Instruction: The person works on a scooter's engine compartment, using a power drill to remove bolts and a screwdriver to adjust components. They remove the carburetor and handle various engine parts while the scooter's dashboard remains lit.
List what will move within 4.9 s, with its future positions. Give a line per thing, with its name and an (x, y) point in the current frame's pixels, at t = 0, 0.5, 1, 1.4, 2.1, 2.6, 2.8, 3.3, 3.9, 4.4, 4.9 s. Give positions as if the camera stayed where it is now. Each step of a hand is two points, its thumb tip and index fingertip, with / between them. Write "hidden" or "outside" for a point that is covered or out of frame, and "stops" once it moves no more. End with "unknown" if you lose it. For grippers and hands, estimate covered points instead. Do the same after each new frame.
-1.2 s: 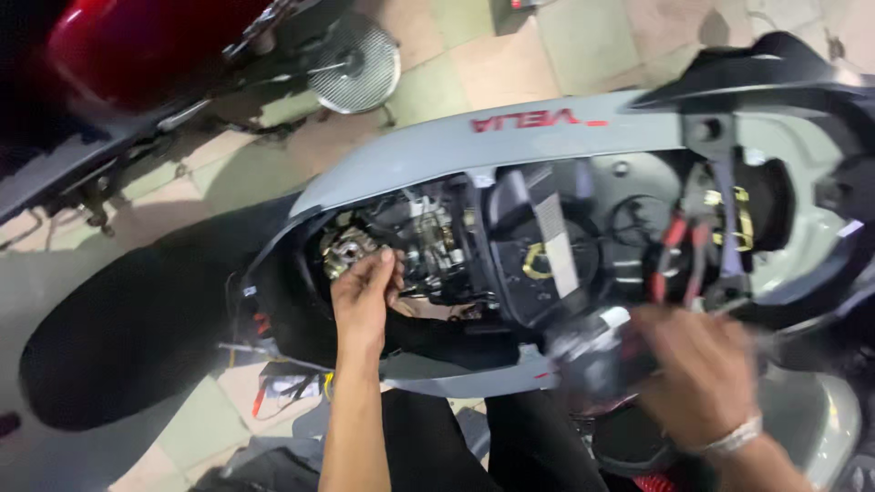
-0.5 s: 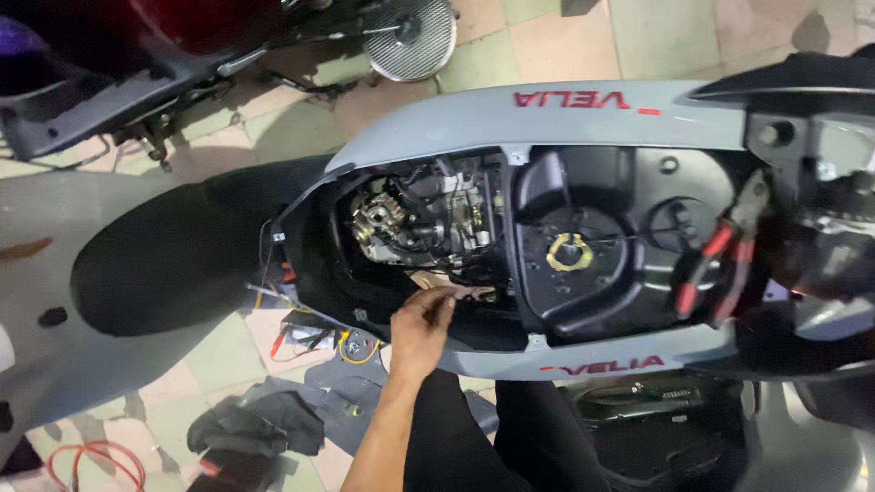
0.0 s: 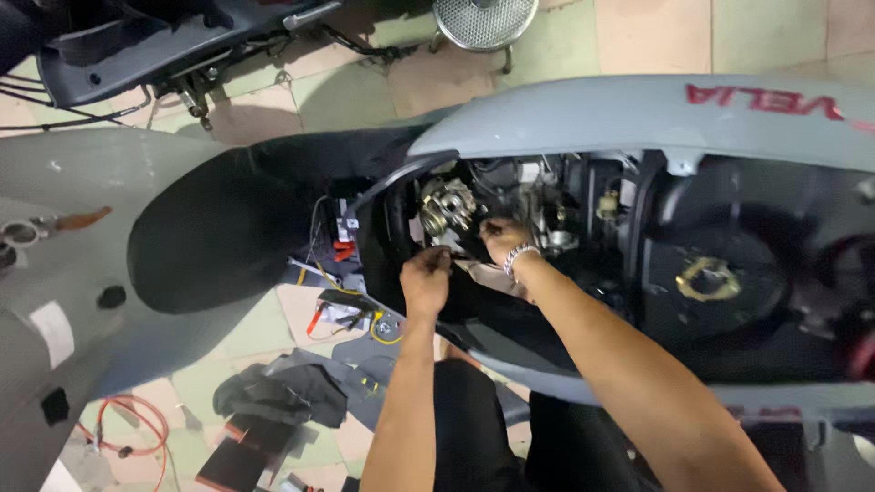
left hand: (445, 256)/(445, 252) (441, 248)/(441, 245) (443, 245)/(445, 243) (445, 246)/(446, 242) (443, 244)/(444, 241) (443, 246)/(445, 242) (439, 244)/(442, 240) (367, 313)/(370, 302) (366, 278)/(370, 274) (360, 275)/(361, 277) (353, 271)/(348, 261)
right hand: (482, 230)/(482, 231) (476, 228)/(482, 224) (485, 228)/(485, 224) (506, 224)/(506, 221) (485, 213)/(487, 197) (489, 207)/(499, 202) (492, 200)/(506, 193) (366, 300)/(366, 290) (388, 329)/(381, 319) (388, 323)/(381, 311) (466, 265)/(476, 236)

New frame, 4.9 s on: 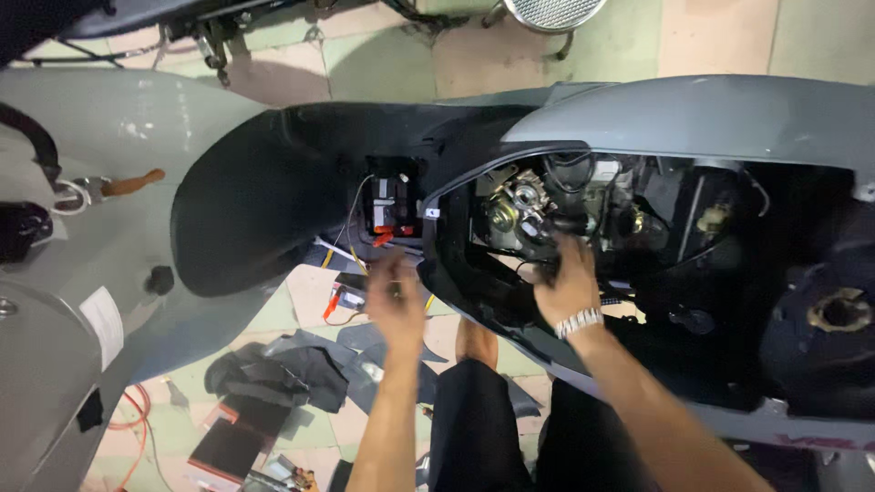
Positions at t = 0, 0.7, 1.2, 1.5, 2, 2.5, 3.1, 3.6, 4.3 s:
metal carburetor: (517, 205) (523, 203) (543, 194) (552, 268) outside outside outside outside outside
left hand: (410, 265)/(405, 253) (540, 213)/(492, 193) (561, 216)/(519, 184) (559, 297)/(518, 258) outside outside outside outside outside
right hand: (533, 269)/(548, 239) (542, 253)/(547, 248) (582, 269)/(585, 256) (602, 269)/(611, 240) outside outside outside outside outside

